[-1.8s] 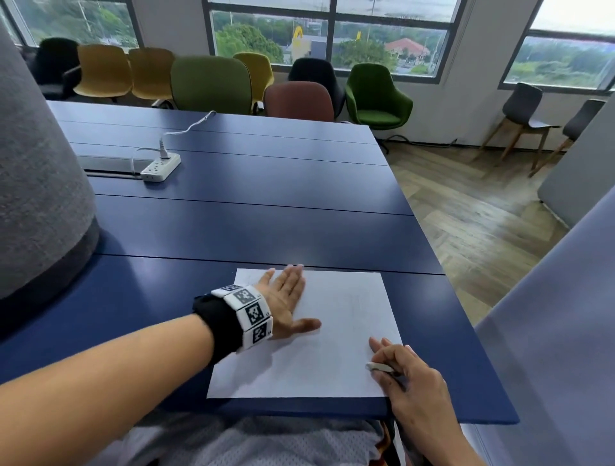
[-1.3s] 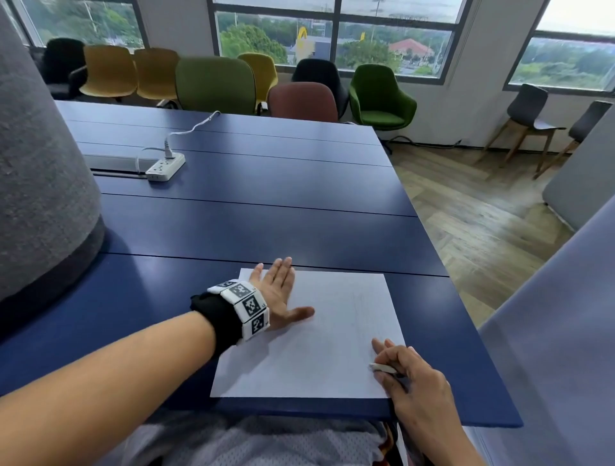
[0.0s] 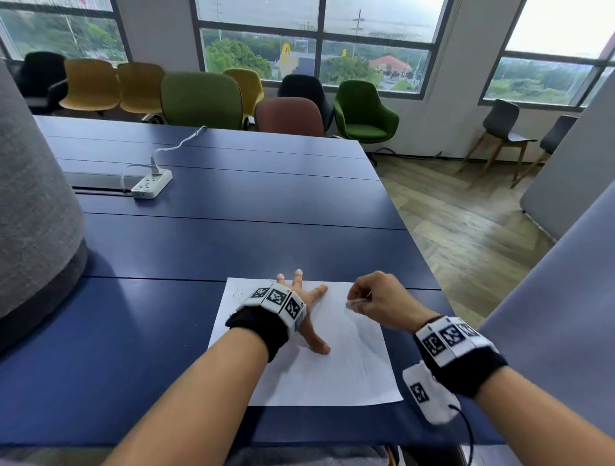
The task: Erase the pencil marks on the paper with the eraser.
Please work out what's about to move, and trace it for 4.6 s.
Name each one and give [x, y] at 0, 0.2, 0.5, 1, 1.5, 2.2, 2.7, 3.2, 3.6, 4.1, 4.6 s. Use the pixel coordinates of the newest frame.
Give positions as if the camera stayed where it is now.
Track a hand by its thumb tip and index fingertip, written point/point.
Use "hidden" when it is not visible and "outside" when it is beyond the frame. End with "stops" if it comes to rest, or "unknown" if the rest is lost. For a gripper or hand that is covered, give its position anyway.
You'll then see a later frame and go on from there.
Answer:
small white eraser: [354, 304] [346, 298] [342, 297] [339, 303] [339, 299] [341, 317] [340, 327] [348, 363] [346, 350] [346, 344] [337, 302]
right hand: [348, 304]/[353, 306] [341, 298]/[345, 299] [339, 299]/[340, 296] [337, 304]/[337, 302] [335, 299]/[339, 299] [339, 319]/[340, 318] [339, 332]/[340, 328] [351, 366]/[344, 364] [348, 355]/[345, 352] [349, 345]/[343, 340] [335, 303]/[338, 304]

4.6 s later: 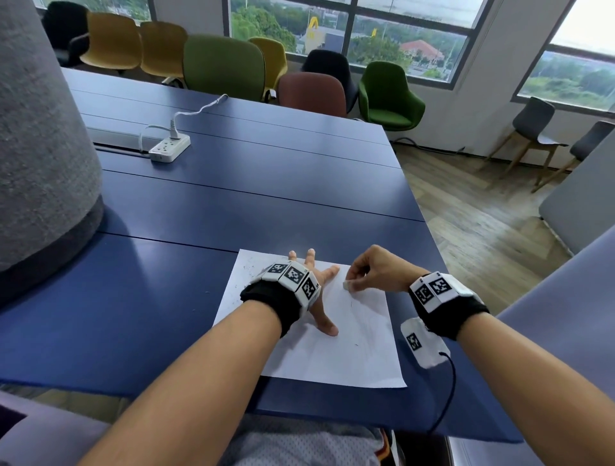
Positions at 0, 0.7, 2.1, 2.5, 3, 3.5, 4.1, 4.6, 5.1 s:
small white eraser: [348, 285] [352, 291] [355, 311] [351, 338] [355, 327] [362, 328] [360, 340] [361, 298] [366, 284]
right hand: [346, 286]/[349, 287] [349, 294]/[353, 292] [353, 313]/[356, 313] [349, 340]/[352, 338] [354, 330]/[356, 330] [361, 331]/[363, 330] [361, 342]/[362, 340] [361, 300]/[361, 297] [365, 285]/[368, 282]

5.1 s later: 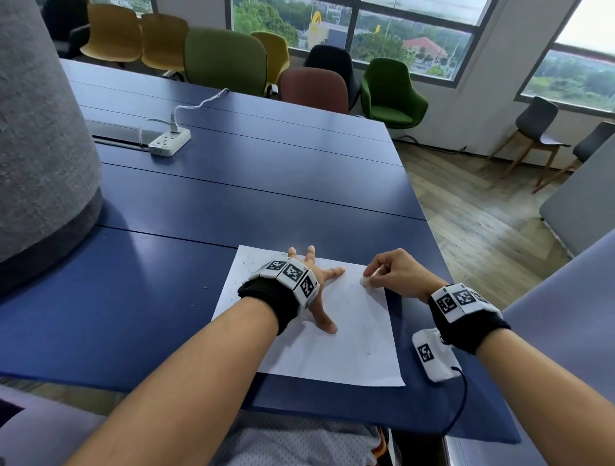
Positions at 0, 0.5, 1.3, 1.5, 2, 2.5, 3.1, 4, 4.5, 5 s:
small white eraser: [366, 282] [354, 292] [363, 303] [369, 288] [365, 305] [366, 331] [369, 348] [370, 309] [370, 303] [373, 337]
left hand: [332, 332]/[342, 265] [332, 334]/[342, 265] [333, 333]/[341, 265] [333, 333]/[342, 265] [332, 334]/[342, 265] [333, 334]/[341, 265] [332, 334]/[341, 265] [340, 358]/[353, 279] [337, 357]/[360, 281] [338, 357]/[359, 281]
right hand: [365, 283]/[368, 280] [357, 292]/[352, 289] [368, 304]/[363, 302] [369, 289]/[369, 286] [370, 305]/[362, 304] [368, 329]/[367, 331] [371, 352]/[366, 349] [368, 311]/[371, 311] [367, 305]/[371, 306] [375, 338]/[373, 338]

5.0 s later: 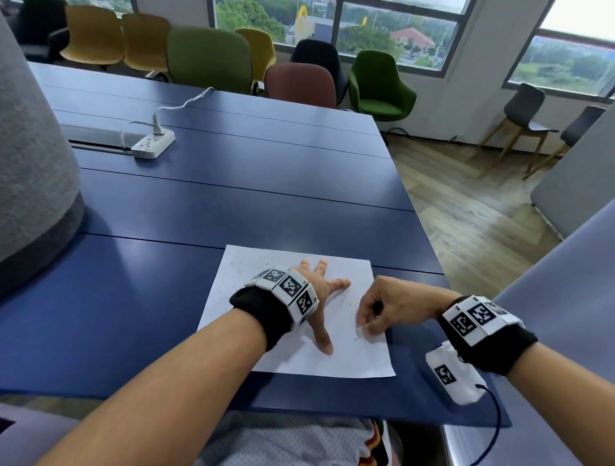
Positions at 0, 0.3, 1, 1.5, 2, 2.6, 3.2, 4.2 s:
small white eraser: [363, 331] [363, 336] [362, 321] [362, 327] [366, 331] [368, 320] [355, 276] [385, 259]
left hand: [329, 352]/[349, 276] [329, 354]/[349, 276] [328, 352]/[348, 275] [329, 353]/[348, 275] [328, 354]/[349, 277] [326, 354]/[343, 274] [325, 351]/[331, 264] [324, 352]/[327, 265]
right hand: [365, 331]/[363, 331] [366, 336]/[362, 335] [359, 326]/[361, 325] [361, 331]/[362, 331] [370, 331]/[367, 330] [372, 322]/[369, 320] [352, 276]/[360, 277] [384, 255]/[390, 262]

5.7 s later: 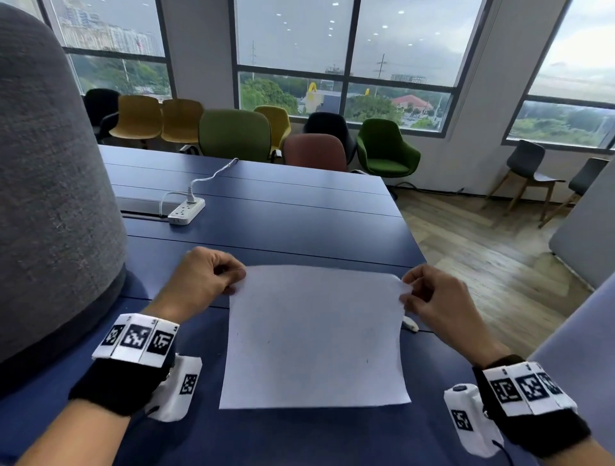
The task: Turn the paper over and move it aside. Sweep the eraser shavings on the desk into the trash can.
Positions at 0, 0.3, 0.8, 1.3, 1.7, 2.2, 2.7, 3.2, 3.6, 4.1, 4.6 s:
white sheet of paper: [316, 336] [317, 295] [314, 281] [320, 257] [342, 256] [334, 272] [340, 278] stops
small white eraser: [410, 324] [410, 324] [410, 324] [404, 321] [416, 278] [400, 285] [387, 290] stops
left hand: [242, 274]/[247, 276] [244, 249]/[250, 246] [240, 239]/[244, 236] [262, 199]/[261, 194] [292, 218]/[296, 217] [290, 235]/[296, 237] [240, 296]/[224, 278] [269, 398]/[281, 338] [268, 330]/[247, 296] [242, 366]/[203, 333] [331, 411]/[290, 358]
right hand: [404, 299]/[405, 289] [411, 284]/[413, 260] [409, 277]/[411, 253] [400, 321]/[412, 318] [418, 280]/[420, 283] [384, 289]/[384, 289] [375, 318]/[380, 315] [371, 404]/[370, 404] [373, 421]/[373, 422] [376, 424]/[375, 423] [370, 424]/[372, 431]

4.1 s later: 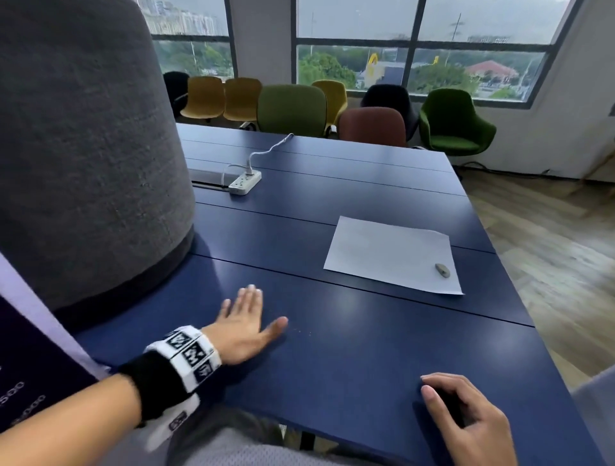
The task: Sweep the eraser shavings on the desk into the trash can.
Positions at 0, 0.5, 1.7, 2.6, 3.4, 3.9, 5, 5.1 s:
left hand: [291, 321]/[257, 291] [374, 373]/[336, 323] [403, 347]/[381, 299] [321, 281]/[304, 266] [317, 299]/[297, 278] [359, 320]/[332, 290] [535, 424]/[463, 349] [592, 451]/[508, 372]
right hand: [420, 396]/[419, 394] [414, 394]/[416, 400] [423, 396]/[421, 404] [261, 380]/[288, 340] [367, 367]/[385, 326] [341, 389]/[361, 355] [560, 416]/[608, 416] [559, 424]/[574, 436]

